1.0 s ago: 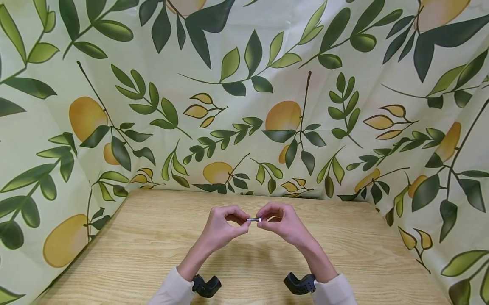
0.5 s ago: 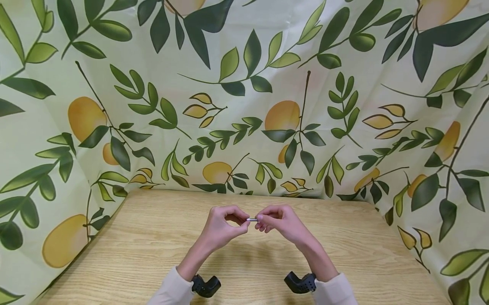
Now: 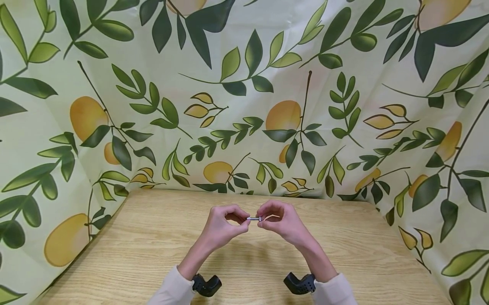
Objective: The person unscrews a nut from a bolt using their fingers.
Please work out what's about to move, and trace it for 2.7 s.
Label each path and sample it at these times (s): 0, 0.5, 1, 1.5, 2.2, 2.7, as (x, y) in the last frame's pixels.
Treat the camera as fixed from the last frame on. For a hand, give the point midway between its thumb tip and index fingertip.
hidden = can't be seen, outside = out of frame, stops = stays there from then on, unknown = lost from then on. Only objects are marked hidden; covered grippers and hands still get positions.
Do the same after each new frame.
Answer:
small silver bolt: (253, 219) (254, 219) (251, 217) (250, 216) (233, 223) (233, 224)
small silver nut: (260, 219) (261, 219) (266, 213) (271, 211) (266, 222) (252, 223)
left hand: (252, 223) (253, 224) (250, 221) (249, 221) (232, 226) (232, 227)
right hand: (259, 221) (260, 221) (265, 216) (272, 215) (268, 225) (255, 225)

